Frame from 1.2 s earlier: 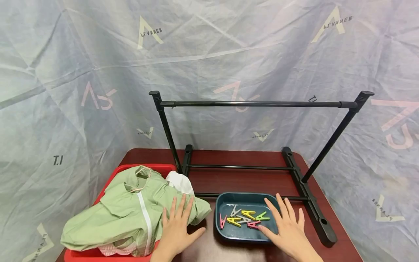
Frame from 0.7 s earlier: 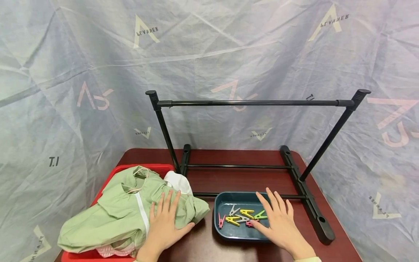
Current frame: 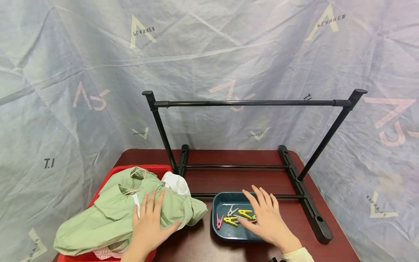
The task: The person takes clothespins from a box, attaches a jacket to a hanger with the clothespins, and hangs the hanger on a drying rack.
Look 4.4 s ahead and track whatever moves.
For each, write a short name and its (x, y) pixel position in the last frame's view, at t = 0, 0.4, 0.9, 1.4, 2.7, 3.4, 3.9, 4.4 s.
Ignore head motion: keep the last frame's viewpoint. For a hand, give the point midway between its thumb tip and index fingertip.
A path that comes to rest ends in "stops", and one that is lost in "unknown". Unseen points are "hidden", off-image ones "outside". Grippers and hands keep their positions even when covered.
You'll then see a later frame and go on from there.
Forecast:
left hand: (173, 207) (167, 206) (156, 205) (145, 203) (127, 202) (117, 203) (111, 207) (104, 212)
right hand: (241, 205) (235, 204) (229, 200) (217, 197) (197, 203) (189, 206) (185, 206) (181, 207)

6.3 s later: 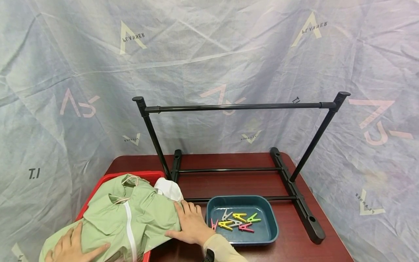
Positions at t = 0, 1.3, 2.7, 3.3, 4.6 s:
pink clothes hanger: (126, 199) (126, 195) (121, 194) (117, 196) (115, 200)
left hand: (94, 232) (93, 228) (91, 228) (89, 228) (85, 239)
right hand: (170, 217) (171, 214) (174, 210) (174, 209) (178, 209)

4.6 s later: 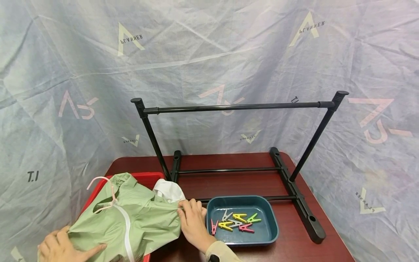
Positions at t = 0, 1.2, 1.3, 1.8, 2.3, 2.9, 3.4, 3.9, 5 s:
light green jacket: (122, 221) (122, 223) (122, 223) (122, 221) (123, 221) (125, 220) (127, 219) (128, 219) (131, 219)
pink clothes hanger: (114, 202) (111, 205) (111, 204) (113, 199) (117, 196) (121, 194) (124, 193) (125, 192) (131, 190)
left hand: (84, 241) (78, 248) (78, 247) (75, 242) (75, 240) (74, 236) (77, 235) (77, 235) (80, 231)
right hand: (178, 210) (179, 208) (179, 208) (181, 204) (184, 201) (188, 199) (190, 199) (190, 200) (195, 201)

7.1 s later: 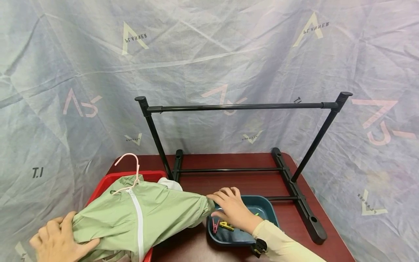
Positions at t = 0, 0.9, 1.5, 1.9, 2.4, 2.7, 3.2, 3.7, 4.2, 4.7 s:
right hand: (209, 207) (222, 215) (226, 220) (225, 221) (227, 223) (226, 224) (226, 225) stops

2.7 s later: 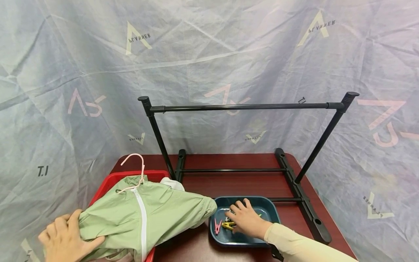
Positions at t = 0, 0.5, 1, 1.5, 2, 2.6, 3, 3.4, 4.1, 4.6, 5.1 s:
right hand: (229, 224) (229, 226) (229, 226) (230, 228) (229, 228) (228, 229) (229, 231) (231, 229) (234, 224) (235, 222) (237, 219)

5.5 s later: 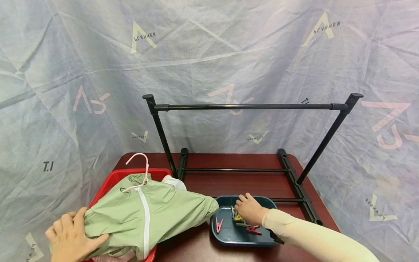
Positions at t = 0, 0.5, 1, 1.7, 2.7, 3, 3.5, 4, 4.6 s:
yellow clothespin: (239, 218) (241, 213) (242, 210) (241, 204) (240, 195) (239, 192) (236, 188) (233, 185) (231, 181)
right hand: (242, 215) (242, 210) (244, 210) (245, 204) (243, 197) (241, 194) (239, 190) (236, 188) (235, 184)

